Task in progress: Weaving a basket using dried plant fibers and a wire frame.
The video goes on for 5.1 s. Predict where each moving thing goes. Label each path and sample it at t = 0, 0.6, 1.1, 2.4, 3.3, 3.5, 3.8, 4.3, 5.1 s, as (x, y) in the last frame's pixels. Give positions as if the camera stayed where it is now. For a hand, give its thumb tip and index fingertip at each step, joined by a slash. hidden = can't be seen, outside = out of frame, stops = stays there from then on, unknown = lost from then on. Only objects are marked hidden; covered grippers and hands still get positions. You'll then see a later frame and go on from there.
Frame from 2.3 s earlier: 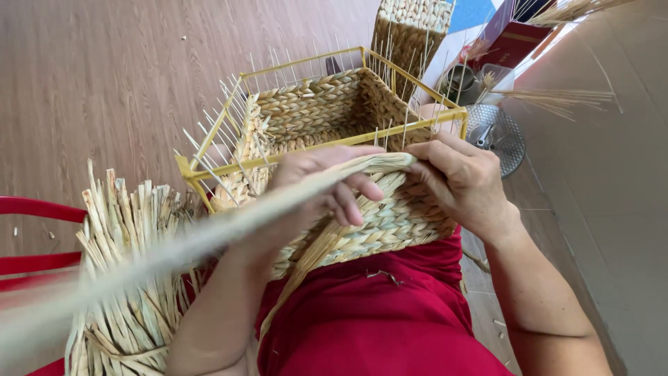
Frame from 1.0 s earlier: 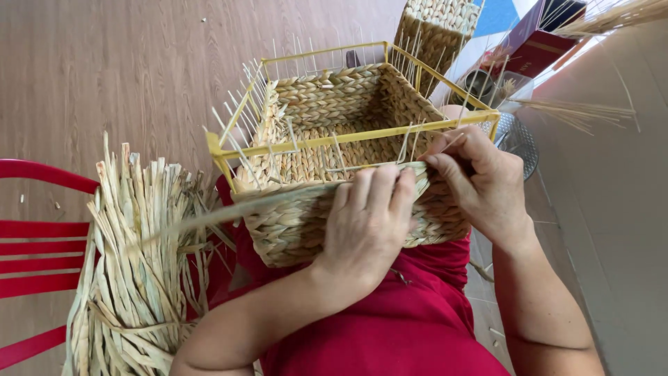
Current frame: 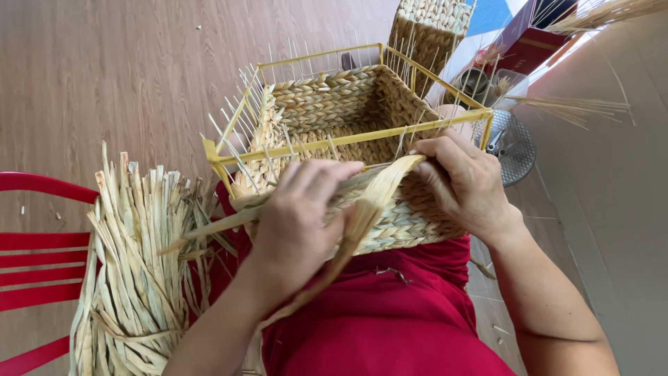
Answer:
long pale green fiber strand: (230, 221) (238, 264) hidden (186, 254) (205, 247) (210, 248) (222, 275) (210, 309) (184, 266)
tan fiber strand with orange tip: (344, 251) (368, 250) (317, 254) hidden (269, 257) (269, 266) (374, 262) (260, 198) (227, 219)
left hand: (355, 196)/(357, 178) (410, 169)/(416, 132) (381, 196)/(392, 171) (369, 213)/(360, 195) (404, 169)/(401, 157) (406, 167)/(398, 158) (385, 202)/(378, 182) (322, 201)/(316, 198) (338, 212)/(344, 186)
right hand: (414, 166)/(419, 150) (429, 164)/(431, 150) (411, 162)/(401, 150) (392, 180)/(395, 164) (410, 166)/(416, 158) (411, 166)/(417, 158) (394, 161)/(395, 156) (395, 168)/(403, 164) (381, 192)/(379, 174)

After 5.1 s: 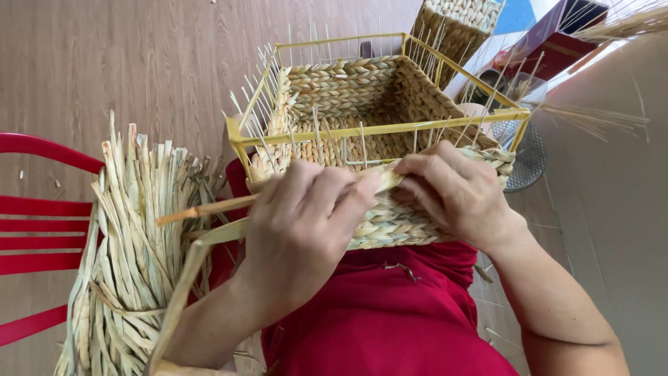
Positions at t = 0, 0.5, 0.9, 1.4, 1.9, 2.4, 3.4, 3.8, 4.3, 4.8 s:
woven basket with yellow wire frame: (371, 146) (371, 151) (372, 144) (374, 140) (368, 130) (362, 120) (370, 127) stops
long pale green fiber strand: (200, 245) (230, 219) (219, 201) (330, 275) (379, 250) (376, 238) (365, 246) (374, 224) (381, 180) (417, 80)
tan fiber strand with orange tip: (245, 201) (281, 265) (354, 239) hidden hidden hidden hidden hidden hidden (357, 217)
left hand: (362, 200)/(371, 174) (392, 204)/(381, 193) (371, 187)/(366, 152) (394, 185)/(400, 157) (401, 186)/(408, 154) (405, 178)/(402, 157) (415, 209)/(410, 176) (406, 211)/(398, 185) (395, 196)/(392, 178) (372, 185)/(377, 163)
right hand: (401, 183)/(402, 165) (410, 164)/(421, 153) (422, 172)/(407, 155) (437, 174)/(425, 152) (394, 140)/(387, 145) (400, 162)/(393, 164) (399, 147)/(393, 151) (410, 124)/(406, 126) (408, 132)/(387, 133) (414, 95)/(408, 101)

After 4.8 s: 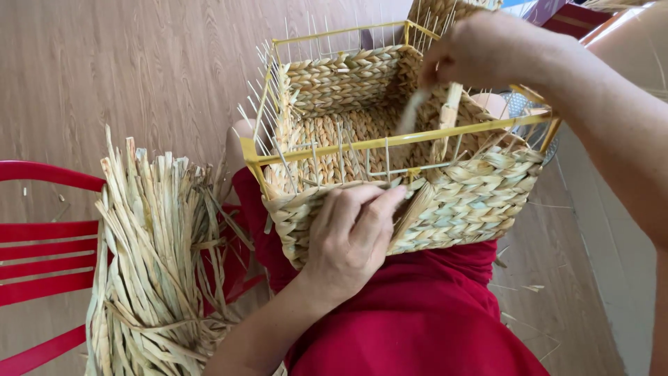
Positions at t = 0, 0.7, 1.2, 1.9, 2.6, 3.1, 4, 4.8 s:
woven basket with yellow wire frame: (386, 144) (386, 143) (388, 146) (385, 144) (386, 156) (385, 159) (389, 160) (392, 155)
long pale green fiber strand: (433, 89) (408, 134) (363, 250) (321, 265) (286, 259) (257, 243) (282, 229) (271, 234)
tan fiber strand with orange tip: (409, 217) (409, 217) (409, 217) (409, 217) (409, 217) (409, 217) (426, 192) (327, 182)
left hand: (394, 207)/(401, 188) (403, 208)/(383, 189) (328, 275)/(310, 259) (319, 260)/(294, 212) (294, 268)/(310, 234) (248, 248)/(283, 233) (417, 252)/(414, 192) (383, 204)/(392, 200)
right hand: (429, 103)/(421, 108) (416, 121)/(403, 118) (429, 157)/(414, 145) (566, 39)/(548, 37) (429, 175)/(461, 119) (474, 179)/(484, 169) (460, 181)/(456, 165) (412, 187)/(407, 177)

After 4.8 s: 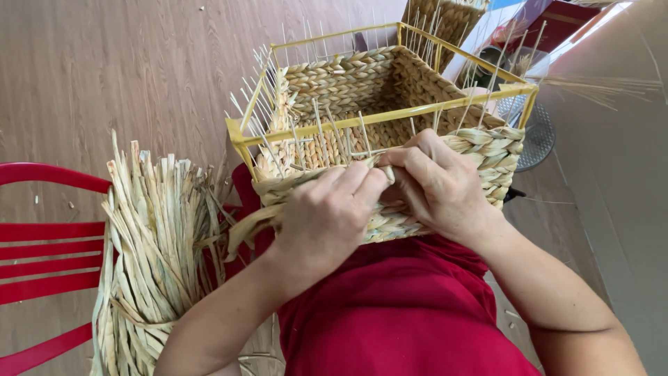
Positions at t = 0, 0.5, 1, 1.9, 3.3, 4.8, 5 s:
woven basket with yellow wire frame: (374, 138) (381, 139) (387, 146) (376, 140) (386, 136) stops
long pale green fiber strand: (261, 216) (243, 229) (263, 231) (234, 243) (183, 184) (294, 187) (325, 177)
tan fiber strand with orange tip: (311, 163) (252, 158) (414, 264) (235, 210) (208, 235) (306, 231) (324, 207)
left hand: (367, 186)/(375, 180) (371, 196)/(361, 175) (390, 187)/(383, 173) (331, 196)/(333, 165) (338, 179)/(331, 166) (280, 195)/(272, 189) (328, 224)/(298, 182)
right hand: (394, 169)/(388, 158) (398, 162)/(402, 152) (396, 152)/(397, 147) (384, 174)/(378, 156) (370, 157)/(377, 140) (363, 155)/(373, 149) (365, 153)/(372, 141)

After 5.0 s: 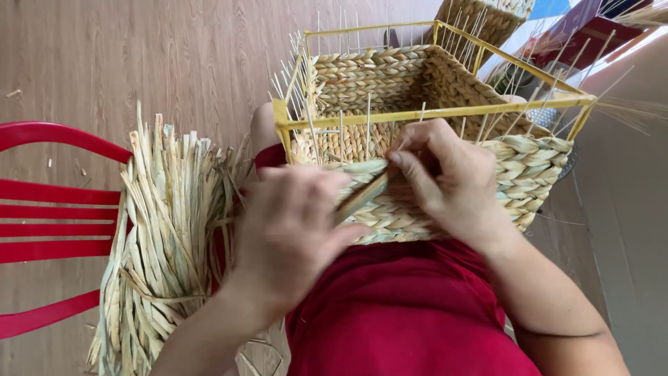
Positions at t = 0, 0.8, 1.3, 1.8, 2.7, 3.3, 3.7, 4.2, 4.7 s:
woven basket with yellow wire frame: (423, 134) (421, 136) (421, 138) (420, 137) (419, 139) (418, 139) (415, 140) (417, 143) (410, 145)
long pale green fiber strand: (355, 169) (253, 200) (239, 203) (269, 221) (320, 251) (199, 223) (212, 211) (175, 253) (196, 296)
tan fiber strand with orange tip: (358, 198) (306, 145) (283, 171) (278, 182) (299, 205) (313, 220) (300, 192) (285, 156) (299, 152)
left hand: (355, 217)/(330, 171) (360, 174)/(356, 158) (347, 184)/(349, 167) (331, 191)/(338, 163) (348, 180)/(350, 154) (287, 196)/(277, 185) (342, 231)/(328, 177) (289, 183)/(291, 165) (327, 198)/(321, 183)
right hand: (400, 148)/(409, 136) (384, 156)/(389, 145) (377, 167)/(367, 155) (406, 150)/(405, 143) (372, 158)/(375, 146) (348, 164)/(355, 159) (376, 159)/(380, 145) (330, 170)/(336, 158) (334, 162)/(336, 153)

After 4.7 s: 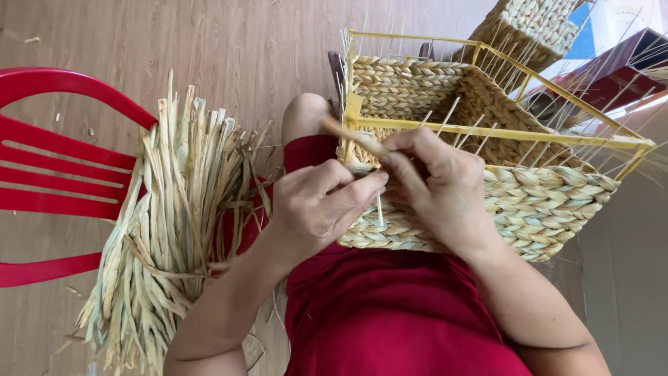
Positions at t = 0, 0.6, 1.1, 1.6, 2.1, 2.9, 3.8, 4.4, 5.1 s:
woven basket with yellow wire frame: (475, 148) (467, 154) (428, 155) (430, 155) (435, 155) (484, 154) (472, 154) stops
long pale green fiber strand: (219, 267) (332, 206) (322, 219) (322, 219) (322, 219) (322, 219) (375, 197) (233, 256) (223, 219)
tan fiber strand with orange tip: (355, 138) (336, 168) (341, 165) (341, 165) (341, 165) (341, 165) (304, 133) (325, 153) (336, 164)
thick straw-colored fiber strand: hidden hidden hidden (176, 151) (158, 113) (266, 212) (238, 202) (283, 173) (195, 74)
left hand: (378, 189)/(377, 172) (322, 168)/(320, 165) (188, 163)/(186, 158) (202, 171)/(194, 173) (167, 137)/(173, 125) (349, 224)/(353, 201) (371, 174)/(367, 159) (341, 193)/(346, 180) (362, 198)/(337, 167)
right hand: (388, 154)/(393, 145) (381, 156)/(390, 150) (504, 171)/(495, 170) (498, 180)/(488, 179) (473, 182)/(468, 176) (417, 209)/(420, 177) (391, 207)/(402, 201) (384, 155)/(393, 146) (365, 163)/(375, 149)

